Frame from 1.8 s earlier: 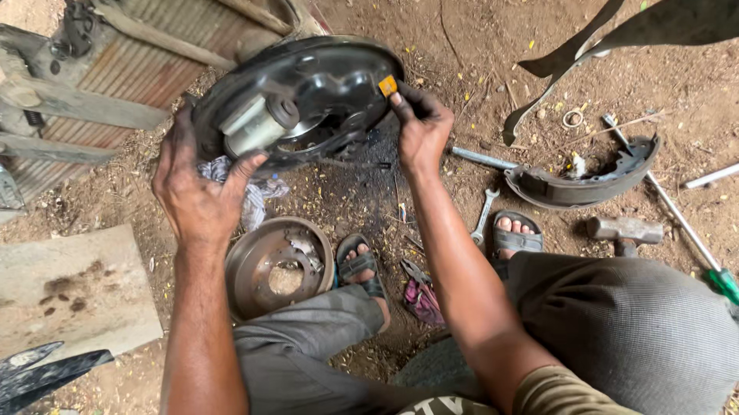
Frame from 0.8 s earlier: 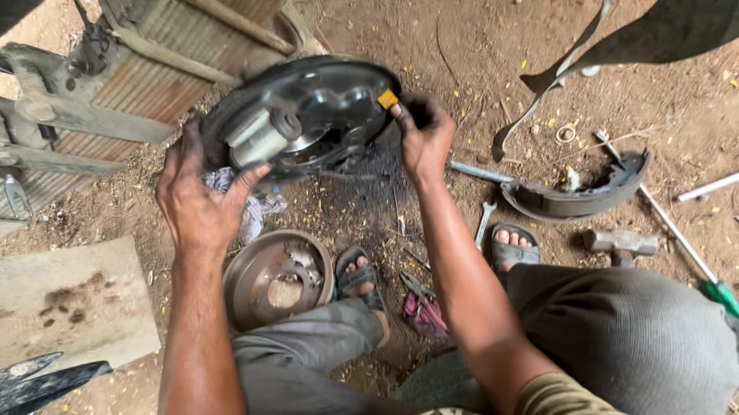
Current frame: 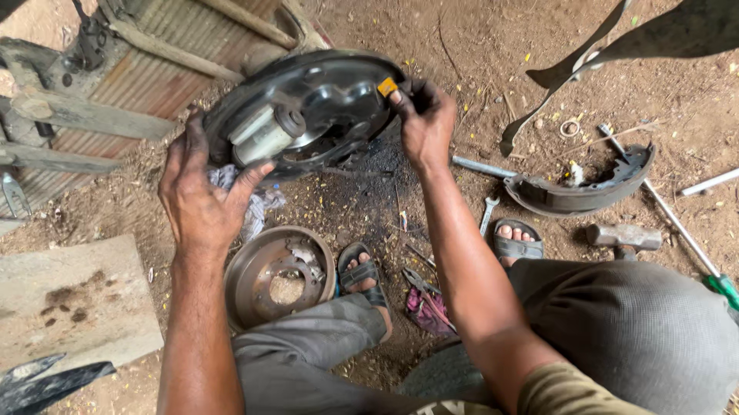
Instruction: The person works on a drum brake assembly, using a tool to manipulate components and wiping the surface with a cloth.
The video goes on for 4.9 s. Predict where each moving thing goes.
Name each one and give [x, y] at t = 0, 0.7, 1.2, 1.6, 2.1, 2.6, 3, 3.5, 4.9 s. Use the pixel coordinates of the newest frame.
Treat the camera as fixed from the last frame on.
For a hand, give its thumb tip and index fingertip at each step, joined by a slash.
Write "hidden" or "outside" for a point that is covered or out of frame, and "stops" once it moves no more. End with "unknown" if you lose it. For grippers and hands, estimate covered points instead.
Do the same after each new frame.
flat metal blade with orange tip: [387, 88] [395, 95] [394, 94] [391, 102] [391, 103] [390, 90] [391, 96] [395, 94] [393, 87]
right hand: [395, 98]/[401, 95] [400, 100]/[403, 96] [401, 100]/[407, 93] [398, 109]/[402, 102] [397, 114]/[400, 110] [395, 107]/[398, 106] [394, 102]/[400, 99] [399, 104]/[402, 105] [399, 95]/[402, 94]

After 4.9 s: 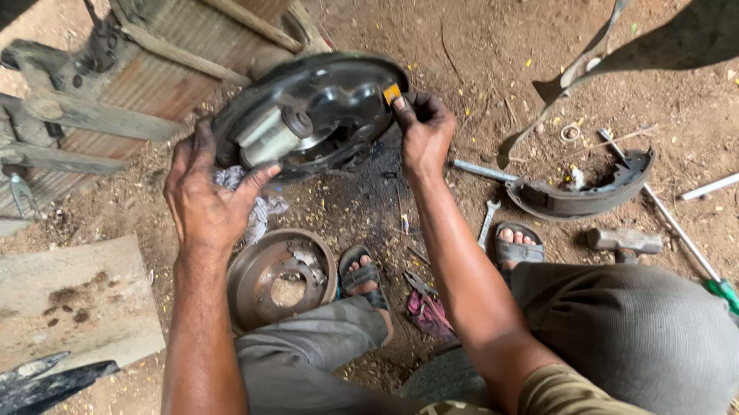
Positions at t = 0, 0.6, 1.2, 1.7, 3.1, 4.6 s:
right hand: [398, 102]/[401, 101] [399, 104]/[403, 104] [400, 104]/[403, 106] [401, 103]/[404, 103] [399, 114]/[400, 122] [396, 109]/[397, 116]

